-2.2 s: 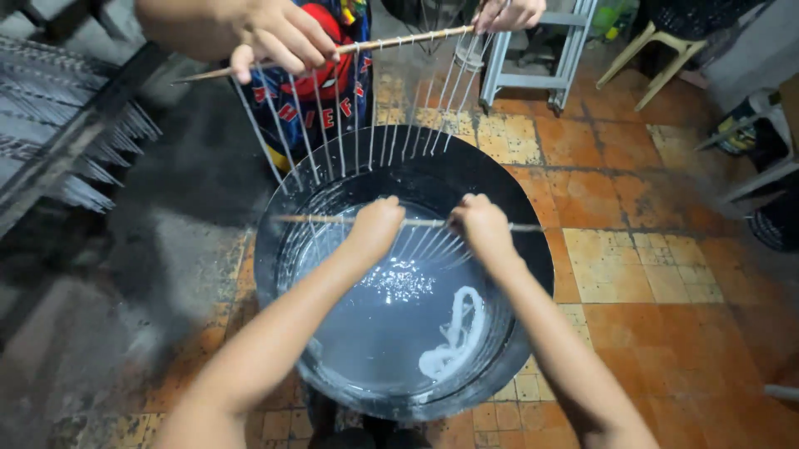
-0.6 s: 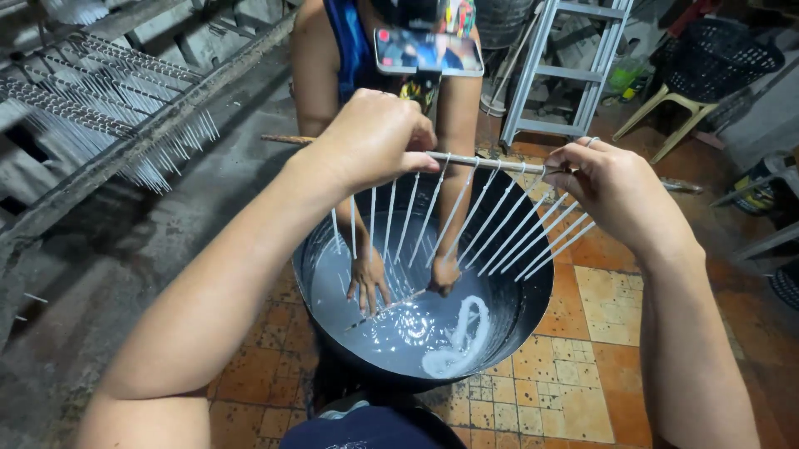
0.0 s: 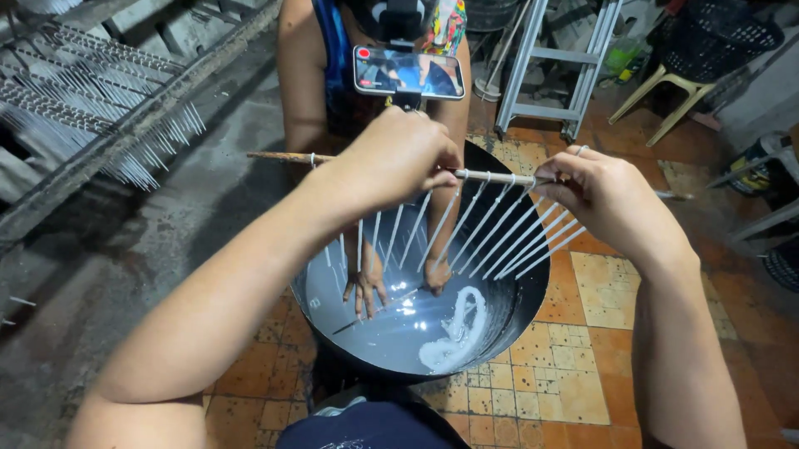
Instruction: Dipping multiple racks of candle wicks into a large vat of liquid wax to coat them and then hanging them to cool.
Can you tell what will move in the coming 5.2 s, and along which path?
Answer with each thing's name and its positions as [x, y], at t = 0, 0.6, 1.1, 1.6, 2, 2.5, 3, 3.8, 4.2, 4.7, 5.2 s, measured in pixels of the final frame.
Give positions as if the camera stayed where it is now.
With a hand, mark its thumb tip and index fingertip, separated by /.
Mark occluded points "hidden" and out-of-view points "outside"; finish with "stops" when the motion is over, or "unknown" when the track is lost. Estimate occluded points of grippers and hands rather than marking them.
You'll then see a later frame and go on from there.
wooden rod with candle wicks: [467, 178] [447, 235] [414, 235] [394, 290] [397, 266] [413, 218] [435, 211] [430, 236] [423, 233] [412, 213] [399, 260]
left hand: [459, 186]/[455, 176] [439, 239]/[429, 227] [404, 232]/[404, 236] [382, 292]/[380, 293] [382, 266]/[383, 270] [394, 213]/[395, 215] [412, 214]/[411, 208] [414, 239]/[412, 232] [408, 232]/[403, 229] [398, 208]/[397, 211] [382, 259]/[384, 262]
right hand: [546, 191]/[542, 180] [505, 241]/[496, 235] [443, 236]/[443, 232] [414, 290]/[414, 286] [422, 266]/[419, 266] [451, 220]/[452, 219] [484, 218]/[485, 211] [477, 243]/[476, 240] [454, 240]/[456, 235] [441, 215]/[439, 214] [419, 262]/[421, 261]

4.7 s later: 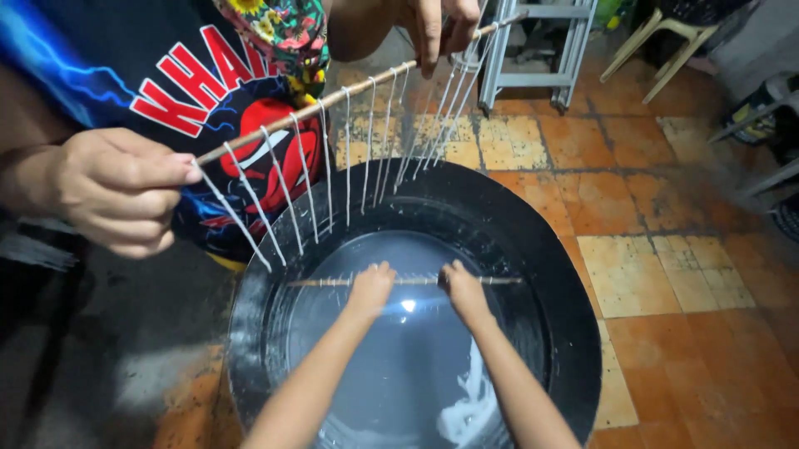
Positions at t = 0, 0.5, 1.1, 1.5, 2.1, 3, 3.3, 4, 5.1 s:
wooden rod with candle wicks: [407, 282] [397, 321] [395, 333] [394, 337] [412, 304] [459, 387] outside outside [439, 358]
left hand: [388, 278]/[387, 281] [376, 321]/[378, 324] [373, 333]/[375, 335] [372, 336]/[374, 340] [380, 301]/[375, 298] [397, 377]/[380, 361] outside/[302, 433] outside [425, 360]/[421, 355]
right hand: [446, 280]/[443, 277] [421, 322]/[424, 319] [418, 335]/[419, 331] [416, 340]/[418, 336] [454, 294]/[447, 293] [606, 413]/[597, 395] outside/[621, 448] outside [501, 363]/[499, 351]

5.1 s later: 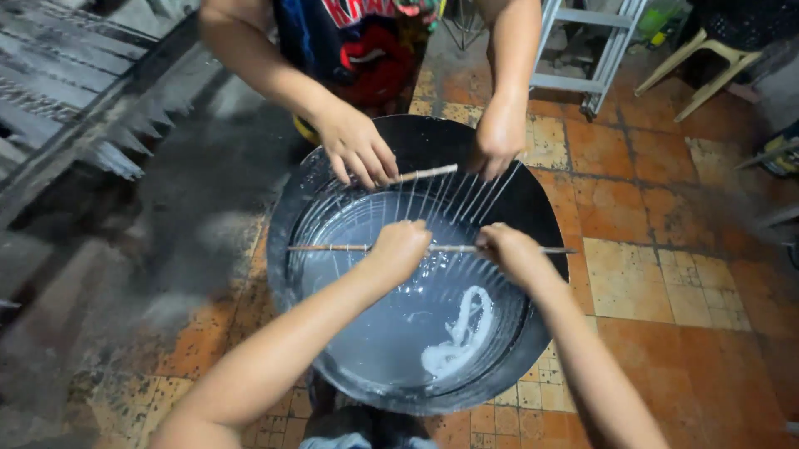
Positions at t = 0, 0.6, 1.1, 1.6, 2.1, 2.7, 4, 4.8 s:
wooden rod with candle wicks: [436, 249] [402, 282] [406, 255] [416, 209] [369, 205] outside outside outside
left hand: [424, 254]/[422, 247] [387, 278]/[388, 282] [389, 250]/[389, 254] [397, 208]/[395, 206] [347, 218]/[338, 210] outside outside outside
right hand: [482, 256]/[482, 247] [424, 285]/[426, 281] [441, 249]/[438, 250] [463, 218]/[468, 209] [478, 215]/[500, 222] [169, 417]/[156, 395] [72, 271]/[56, 266] [2, 305]/[12, 295]

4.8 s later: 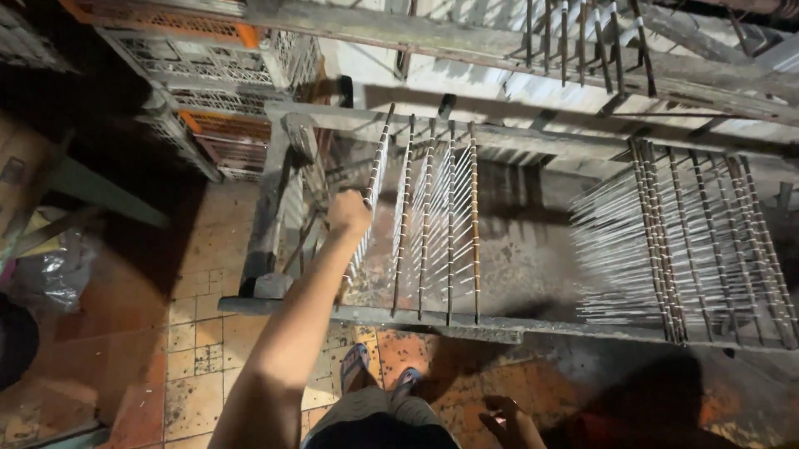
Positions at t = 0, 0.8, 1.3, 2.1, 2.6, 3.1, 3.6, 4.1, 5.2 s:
wooden rod with candle wicks: [473, 222] [473, 222] [473, 222] [473, 222] [473, 219] [530, 226] [694, 363] outside outside
left hand: [372, 210]/[359, 216] [384, 219]/[370, 230] [424, 279]/[429, 273] [450, 239]/[460, 237] [466, 224]/[472, 222] [472, 230]/[479, 226] [601, 356]/[612, 360] outside unknown
right hand: [482, 414]/[486, 400] [465, 399]/[469, 380] unknown

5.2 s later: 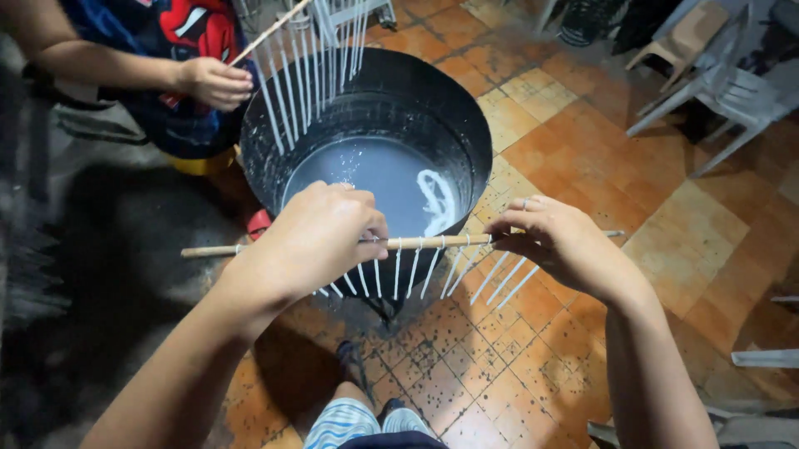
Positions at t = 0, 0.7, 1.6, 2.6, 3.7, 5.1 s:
wooden rod with candle wicks: [406, 246] [388, 103] [401, 102] [360, 176] [362, 194] [376, 51]
left hand: [379, 248]/[377, 242] [365, 79]/[353, 85] [407, 88]/[399, 89] [349, 173]/[349, 176] [350, 197]/[350, 198] [368, 46]/[359, 43]
right hand: [491, 242]/[496, 240] [461, 86]/[456, 77] [453, 40]/[447, 25] [377, 162]/[379, 158] [375, 175]/[375, 172] [415, 25]/[405, 19]

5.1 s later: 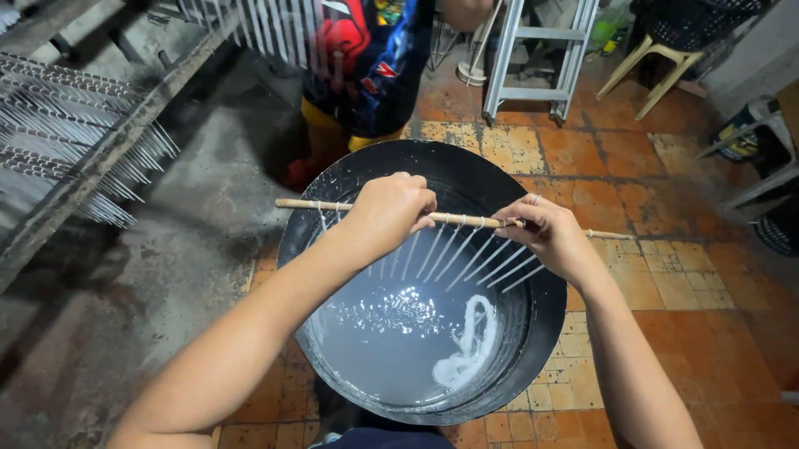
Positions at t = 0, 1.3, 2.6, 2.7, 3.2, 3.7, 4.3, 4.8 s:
wooden rod with candle wicks: [449, 222] [407, 273] [413, 237] [413, 225] [424, 207] [436, 219] [444, 235] [427, 225]
left hand: [432, 223]/[425, 214] [390, 270]/[390, 273] [394, 232]/[392, 233] [395, 223]/[392, 223] [406, 204]/[399, 201] [422, 221]/[414, 211] [428, 237]/[420, 231] [415, 228]/[409, 223]
right hand: [500, 234]/[491, 222] [422, 277]/[423, 278] [436, 240]/[439, 241] [442, 233]/[445, 231] [466, 218]/[467, 207] [489, 230]/[484, 220] [491, 245]/[487, 233] [453, 232]/[457, 227]

